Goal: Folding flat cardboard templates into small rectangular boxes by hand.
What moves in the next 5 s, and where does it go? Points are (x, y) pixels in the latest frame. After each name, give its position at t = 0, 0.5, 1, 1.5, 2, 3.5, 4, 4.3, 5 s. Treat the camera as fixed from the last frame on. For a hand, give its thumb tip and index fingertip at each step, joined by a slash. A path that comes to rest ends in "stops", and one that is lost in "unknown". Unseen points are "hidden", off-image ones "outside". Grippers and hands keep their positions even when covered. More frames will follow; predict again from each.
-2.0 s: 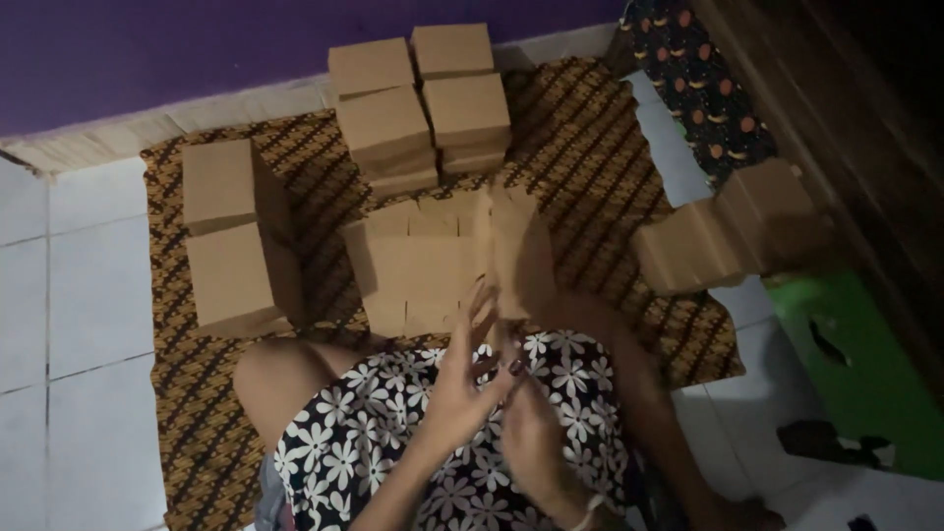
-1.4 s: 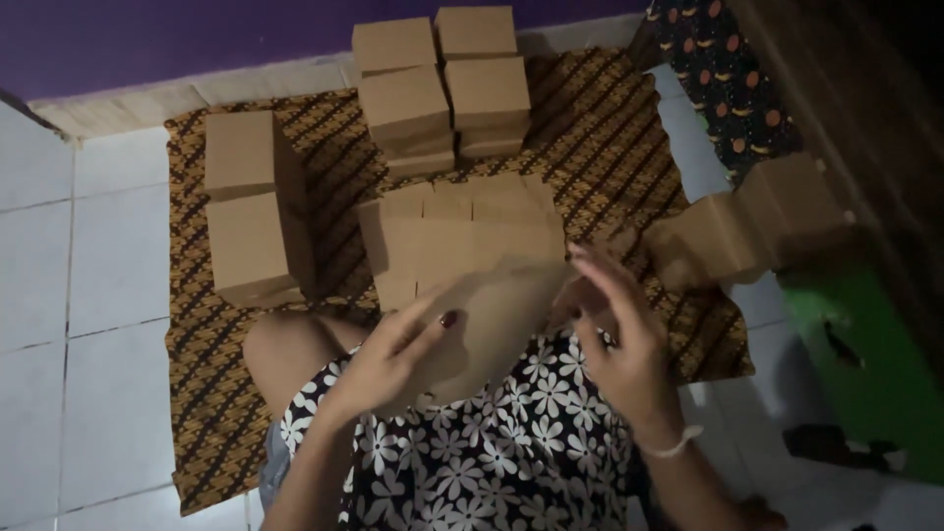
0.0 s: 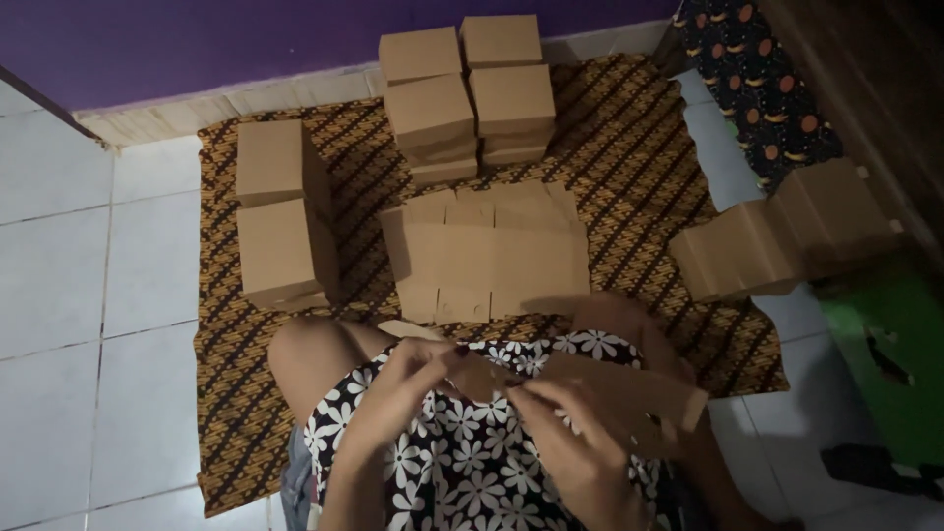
brown cardboard box template: (531, 383) (535, 308) (543, 302) (540, 298) (533, 292) (487, 277) (491, 334) (504, 297) (503, 299)
left hand: (461, 362)/(487, 381) (515, 340)/(513, 315) (543, 341)/(537, 308) (540, 342)/(535, 308) (529, 336)/(523, 306) (494, 324)/(494, 309) (567, 423)/(583, 415) (546, 422)/(548, 375) (531, 362)/(536, 369)
right hand: (524, 406)/(518, 388) (568, 339)/(576, 317) (566, 328)/(573, 312) (555, 329)/(561, 315) (559, 345)/(563, 325) (536, 390)/(555, 348) (550, 300)/(548, 216) (561, 321)/(620, 227) (558, 351)/(569, 307)

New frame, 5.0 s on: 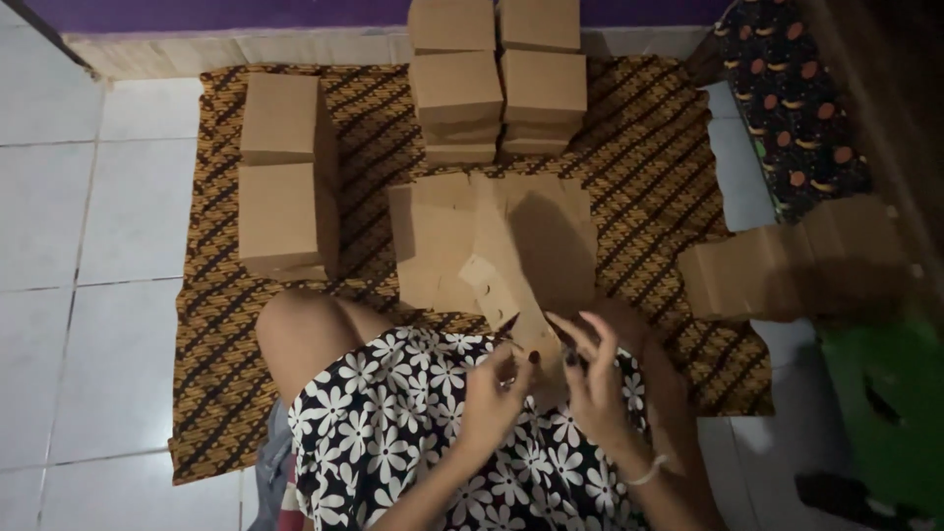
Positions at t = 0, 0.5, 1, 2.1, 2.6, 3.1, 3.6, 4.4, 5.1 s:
brown cardboard box template: (512, 295) (532, 286) (526, 287) (519, 292) (517, 292) stops
left hand: (532, 363)/(536, 372) (557, 372)/(558, 371) (573, 361)/(575, 371) (565, 349)/(566, 344) (572, 351)/(563, 340) (567, 347)/(560, 336) (567, 339)/(561, 324) stops
right hand: (562, 356)/(579, 313) (583, 342)/(589, 344) (592, 338)/(599, 340) (579, 332)/(585, 333) (577, 329)/(584, 323) (573, 325)/(582, 324) (569, 319)/(577, 312) (574, 320)/(580, 312) (578, 327)/(573, 326)

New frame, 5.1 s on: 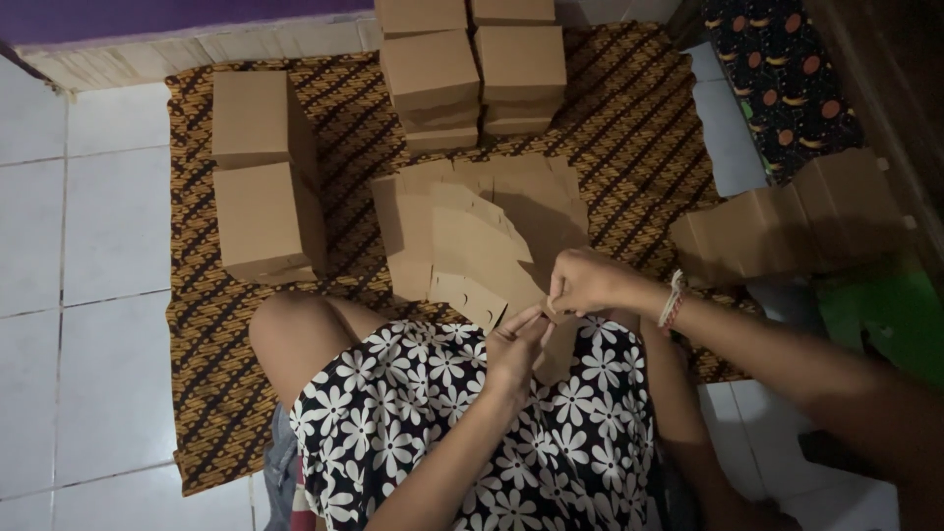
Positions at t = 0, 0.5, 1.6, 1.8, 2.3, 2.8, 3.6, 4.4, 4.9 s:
left hand: (550, 321)/(542, 308) (549, 322)/(543, 307) (548, 321)/(542, 307) (547, 317)/(541, 306) (544, 315)/(537, 304) (539, 313)/(535, 298) (533, 315)/(531, 304) (540, 310)/(539, 303) (533, 304)/(535, 314)
right hand: (563, 307)/(558, 306) (563, 305)/(559, 310) (559, 303)/(558, 309) (558, 305)/(558, 308) (560, 298)/(554, 305) (556, 296)/(548, 302) (552, 291)/(545, 289) (552, 294)/(541, 295) (543, 294)/(540, 292)

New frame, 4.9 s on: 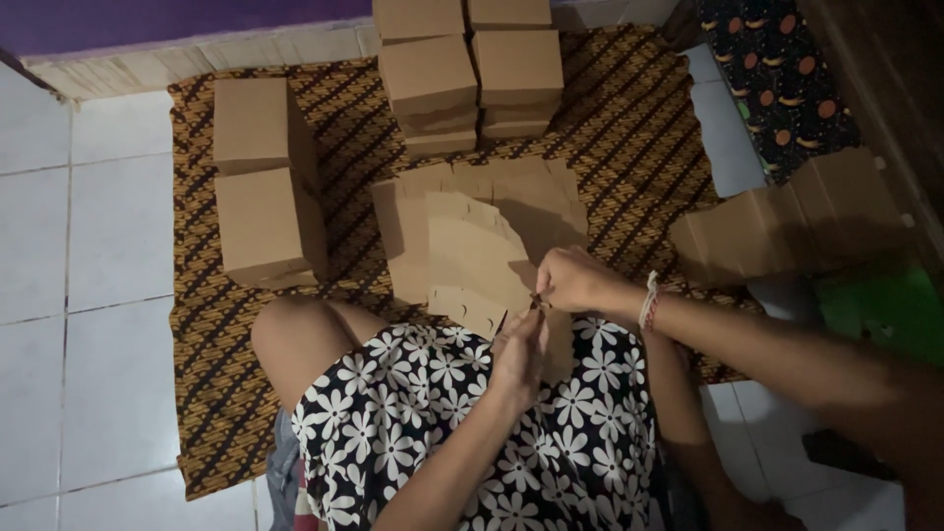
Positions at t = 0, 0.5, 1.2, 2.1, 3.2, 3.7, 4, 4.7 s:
brown cardboard box template: (490, 276) (500, 286) (480, 300) (470, 290) (491, 303) (496, 306) (503, 304) (501, 250)
left hand: (535, 305)/(537, 315) (545, 288)/(550, 289) (547, 291)/(548, 288) (549, 275)/(547, 266) (538, 260)/(539, 253) (539, 254)/(537, 254) (523, 248)/(522, 251) (376, 231)/(381, 239)
right hand: (544, 294)/(542, 293) (552, 292)/(554, 275) (560, 282)/(557, 272) (567, 256)/(567, 252) (561, 261)/(562, 254) (556, 254)/(555, 251) (551, 253)/(546, 248) (575, 316)/(604, 252)

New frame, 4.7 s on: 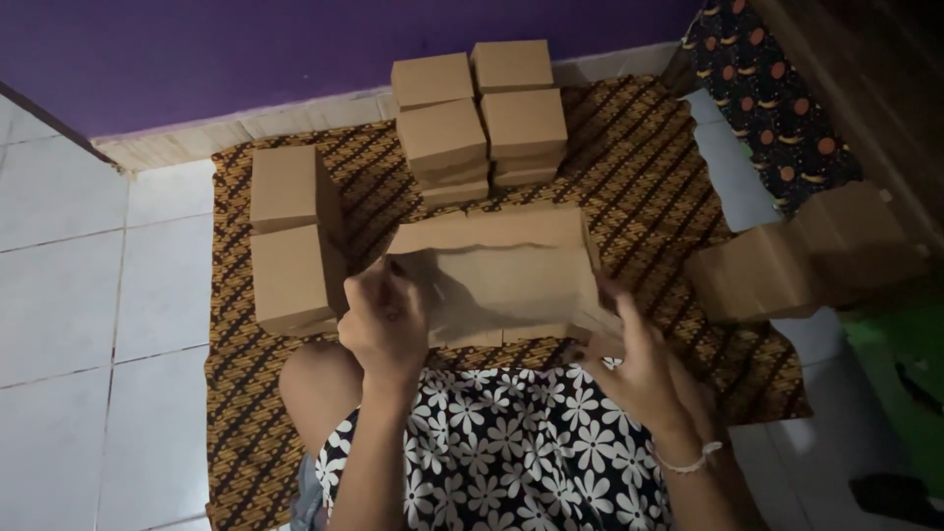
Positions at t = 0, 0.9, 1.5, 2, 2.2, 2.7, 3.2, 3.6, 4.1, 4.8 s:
brown cardboard box template: (499, 288) (491, 300) (523, 296) (481, 285) (472, 283) (433, 289) (475, 301) (438, 324) (441, 332) (448, 335)
left hand: (382, 276)/(386, 283) (513, 330)/(505, 332) (502, 320)/(519, 323) (472, 310)/(499, 313) (466, 313)/(485, 324) (481, 334)/(472, 298) (497, 336)/(514, 322) (507, 344)/(501, 328) (513, 353)/(502, 334) (524, 354)/(510, 335)
right hand: (575, 347)/(599, 285) (578, 311)/(583, 312) (574, 327)/(569, 327) (559, 326)/(551, 327) (568, 320)/(562, 321) (565, 331)/(565, 310) (553, 334)/(553, 318) (558, 339)/(560, 323) (545, 346)/(554, 327) (542, 345)/(550, 332)

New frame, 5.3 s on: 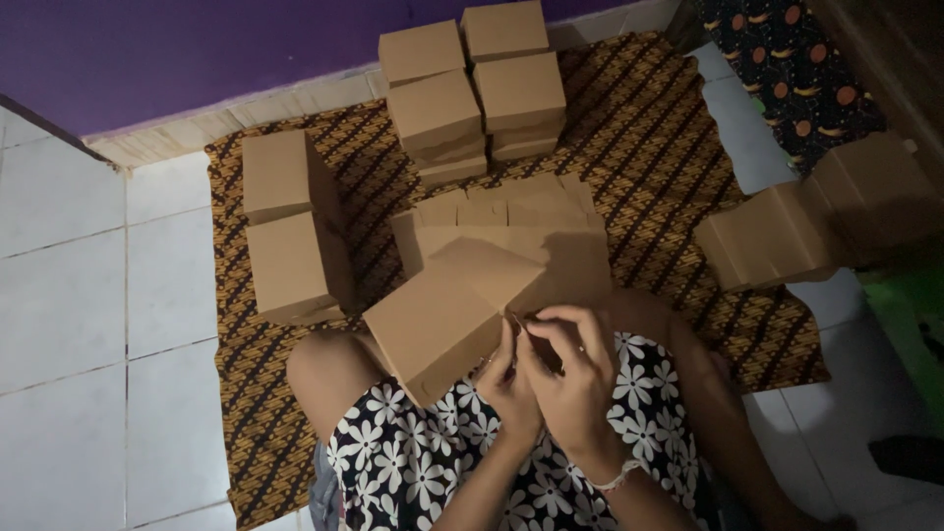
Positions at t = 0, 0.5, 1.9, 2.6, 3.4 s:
brown cardboard box template: (454, 313) (436, 313) (494, 322) (502, 302) (510, 349)
left hand: (529, 342)/(508, 316) (513, 338)/(493, 312) (468, 319)/(496, 310) (442, 305)/(460, 295) (473, 327)/(510, 321)
right hand: (522, 338)/(529, 325) (519, 333)/(522, 318) (518, 370)/(506, 324) (561, 347)/(539, 324) (513, 311)/(520, 315)

